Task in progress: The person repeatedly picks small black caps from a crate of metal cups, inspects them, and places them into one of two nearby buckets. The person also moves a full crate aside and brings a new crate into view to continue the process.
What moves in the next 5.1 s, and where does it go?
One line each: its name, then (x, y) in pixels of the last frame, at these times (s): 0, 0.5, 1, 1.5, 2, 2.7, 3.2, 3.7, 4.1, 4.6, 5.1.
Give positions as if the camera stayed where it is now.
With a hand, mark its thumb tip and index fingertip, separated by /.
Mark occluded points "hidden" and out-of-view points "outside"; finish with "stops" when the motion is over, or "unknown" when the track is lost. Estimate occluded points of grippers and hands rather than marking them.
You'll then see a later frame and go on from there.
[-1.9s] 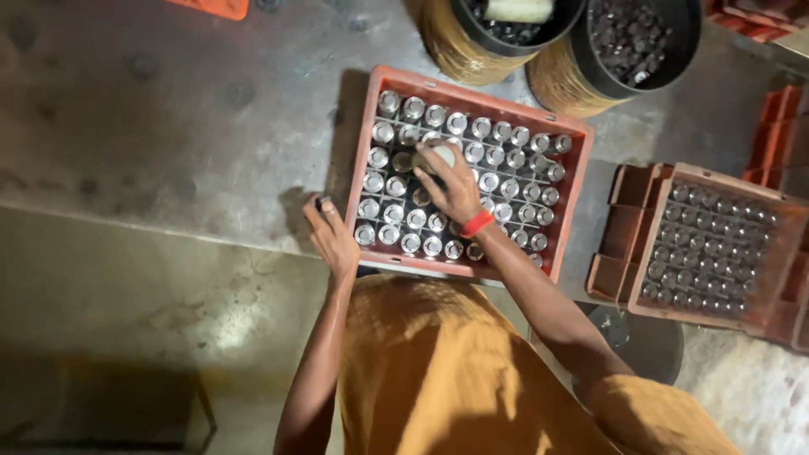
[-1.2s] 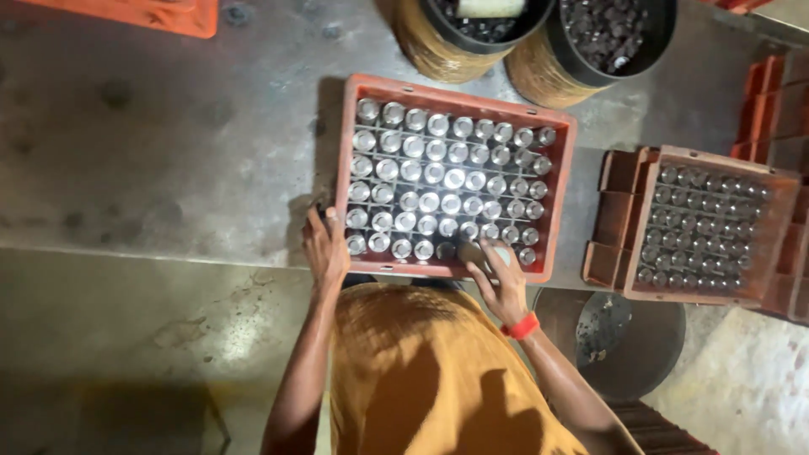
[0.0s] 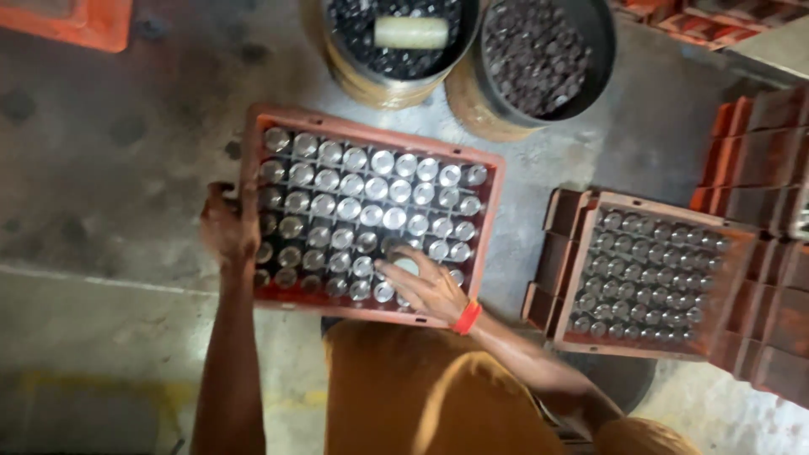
red crate full of metal cups: (369, 220) (369, 225) (367, 224) (363, 238) (415, 288) (647, 304) (741, 320) (689, 304) (689, 302) (714, 312) (732, 318)
cream plastic cylinder: (402, 262) (514, 68) (525, 77) stops
left hand: (253, 185)/(232, 188) (259, 197)/(236, 204) (253, 207)/(238, 223) (245, 191)/(241, 188) (273, 290)/(267, 286) (499, 261)/(487, 264) (576, 258)/(559, 257) (488, 293)/(477, 278) (484, 295)/(485, 289) (505, 280)/(500, 263) (328, 320)/(325, 314)
right hand: (395, 287)/(384, 267) (499, 85)/(510, 50) (463, 251)/(469, 247) (440, 243)/(443, 248) (486, 281)/(491, 275) (705, 275)/(714, 281) (759, 309)/(765, 302) (684, 367)/(683, 374) (677, 369)/(676, 377) (708, 359)/(734, 343) (559, 365)/(556, 334)

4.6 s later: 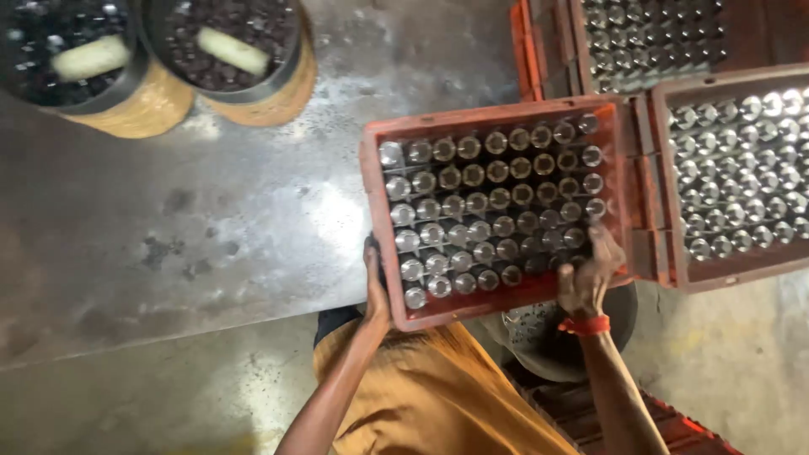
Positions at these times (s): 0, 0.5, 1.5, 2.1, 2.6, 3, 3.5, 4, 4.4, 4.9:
red crate full of metal cups: (496, 210) (425, 215) stops
red crate of metal cups with empty slots: hidden hidden outside outside outside outside outside outside outside (161, 286)
left hand: (368, 251)/(374, 236) (211, 347)/(221, 341) (69, 364)/(68, 361) outside outside outside outside outside outside (78, 302)/(81, 296)
right hand: (561, 260)/(586, 235) (365, 317)/(366, 288) (142, 291)/(142, 273) outside outside outside outside outside (172, 275)/(178, 273) (311, 277)/(314, 301)

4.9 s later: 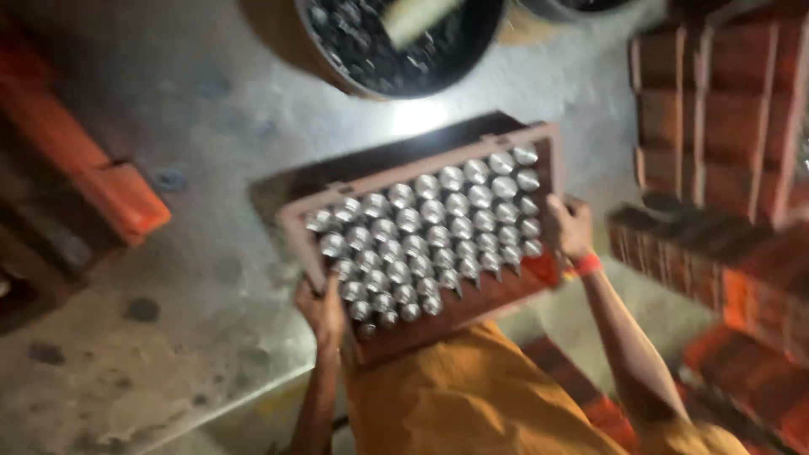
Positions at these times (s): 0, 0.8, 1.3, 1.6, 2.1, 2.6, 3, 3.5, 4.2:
red crate of metal cups with empty slots: (430, 240) (468, 192) (477, 190) (477, 188) stops
cream plastic cylinder: (420, 15) (420, 15) (420, 15) (420, 15) outside outside stops
handful of small black caps: hidden hidden hidden hidden hidden outside (482, 60) (460, 245) (419, 279)
left hand: (333, 276)/(324, 269) (357, 216)/(348, 214) (356, 199)/(348, 195) (362, 197)/(355, 196) (355, 267)/(344, 268) (384, 300)/(377, 302) (411, 269)/(406, 266) (438, 226)/(451, 208) (396, 269)/(408, 266)
right hand: (545, 190)/(550, 213) (560, 110)/(561, 109) (475, 48)/(471, 8) (349, 30)/outside (354, 28)/(357, 3) outside (487, 11)/(466, 17) (459, 253)/(457, 252) (424, 251)/(417, 240)

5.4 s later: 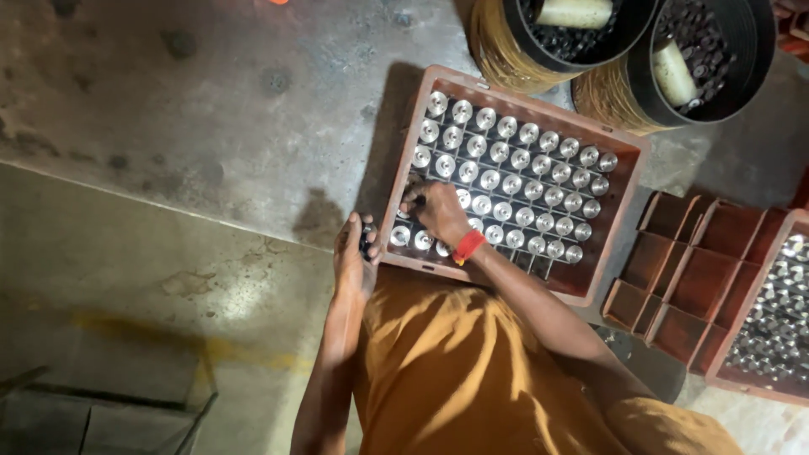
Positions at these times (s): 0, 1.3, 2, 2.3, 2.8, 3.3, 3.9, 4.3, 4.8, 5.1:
handful of small black caps: (367, 238) (349, 255) (341, 279) (341, 273) (340, 264) (344, 263) (369, 235) (392, 233) (394, 219) (391, 220)
left hand: (353, 215)/(368, 219) (331, 235)/(353, 231) (320, 262)/(343, 254) (320, 257)/(342, 250) (321, 249)/(342, 241) (333, 243)/(343, 238) (375, 218)/(382, 216) (398, 215)/(406, 217) (394, 200)/(403, 186) (404, 203)/(408, 192)
right hand: (405, 206)/(403, 201) (427, 203)/(418, 191) (399, 214)/(396, 222) (416, 208)/(406, 211) (414, 205)/(409, 198) (422, 196)/(429, 184) (419, 209)/(418, 186) (429, 178)/(431, 166) (417, 195)/(416, 177) (441, 172)/(442, 163)

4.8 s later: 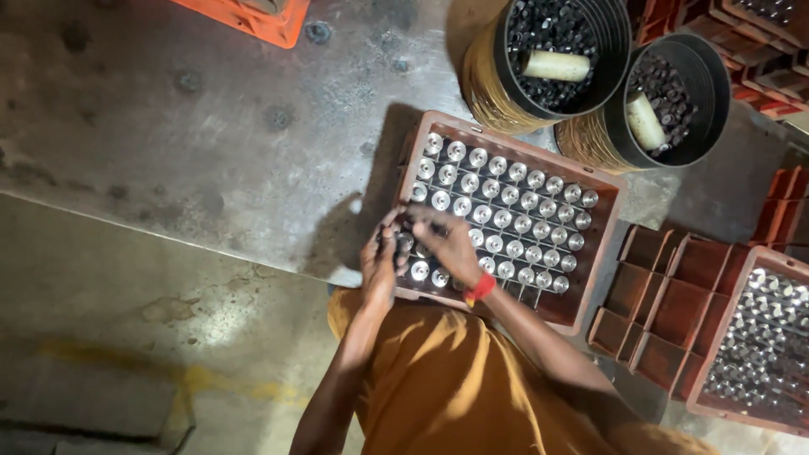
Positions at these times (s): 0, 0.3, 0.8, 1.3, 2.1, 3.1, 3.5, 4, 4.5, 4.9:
handful of small black caps: (389, 249) (387, 250) (364, 264) (357, 267) (357, 266) (350, 267) (358, 265) (363, 256) (386, 259) (374, 265)
left hand: (390, 231)/(398, 217) (400, 234)/(404, 223) (358, 242)/(370, 238) (351, 245)/(362, 242) (350, 245)/(361, 241) (340, 248)/(355, 242) (357, 243)/(365, 233) (357, 235)/(371, 236) (380, 234)/(392, 231) (371, 242)/(383, 234)
right hand: (413, 227)/(412, 210) (435, 205)/(436, 196) (422, 197)/(421, 189) (420, 203)/(416, 185) (432, 204)/(421, 182) (421, 208)/(423, 194) (421, 196)/(423, 181) (433, 180)/(420, 166) (430, 204)/(428, 193) (436, 150)/(429, 139)

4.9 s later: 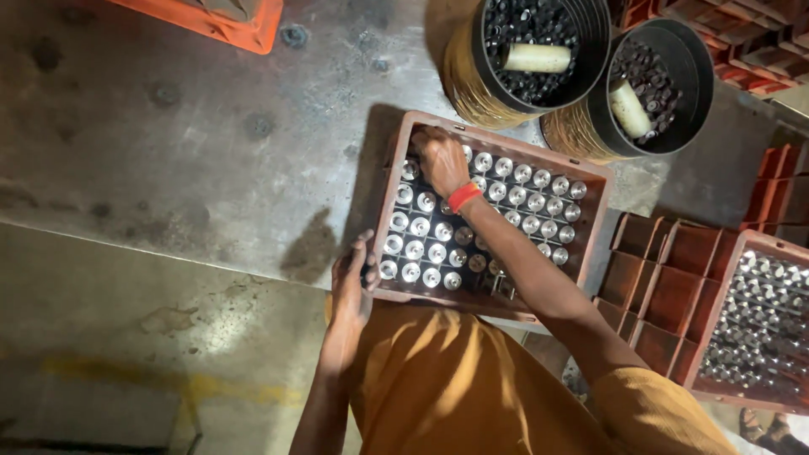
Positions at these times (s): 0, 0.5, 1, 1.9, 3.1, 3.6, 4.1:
handful of small black caps: (364, 268) (387, 287) (368, 282) (385, 288) (419, 293) hidden hidden
left hand: (360, 245)/(372, 237) (384, 261)/(396, 258) (365, 260)/(378, 258) (391, 270)/(397, 259) (414, 273)/(425, 265) (360, 259)/(364, 254) (365, 226)/(333, 216)
right hand: (421, 149)/(413, 138) (413, 274)/(409, 260) (408, 279)/(400, 268) (430, 284)/(418, 273) (424, 289)/(418, 274) (408, 266)/(403, 254) (547, 76)/(546, 67)

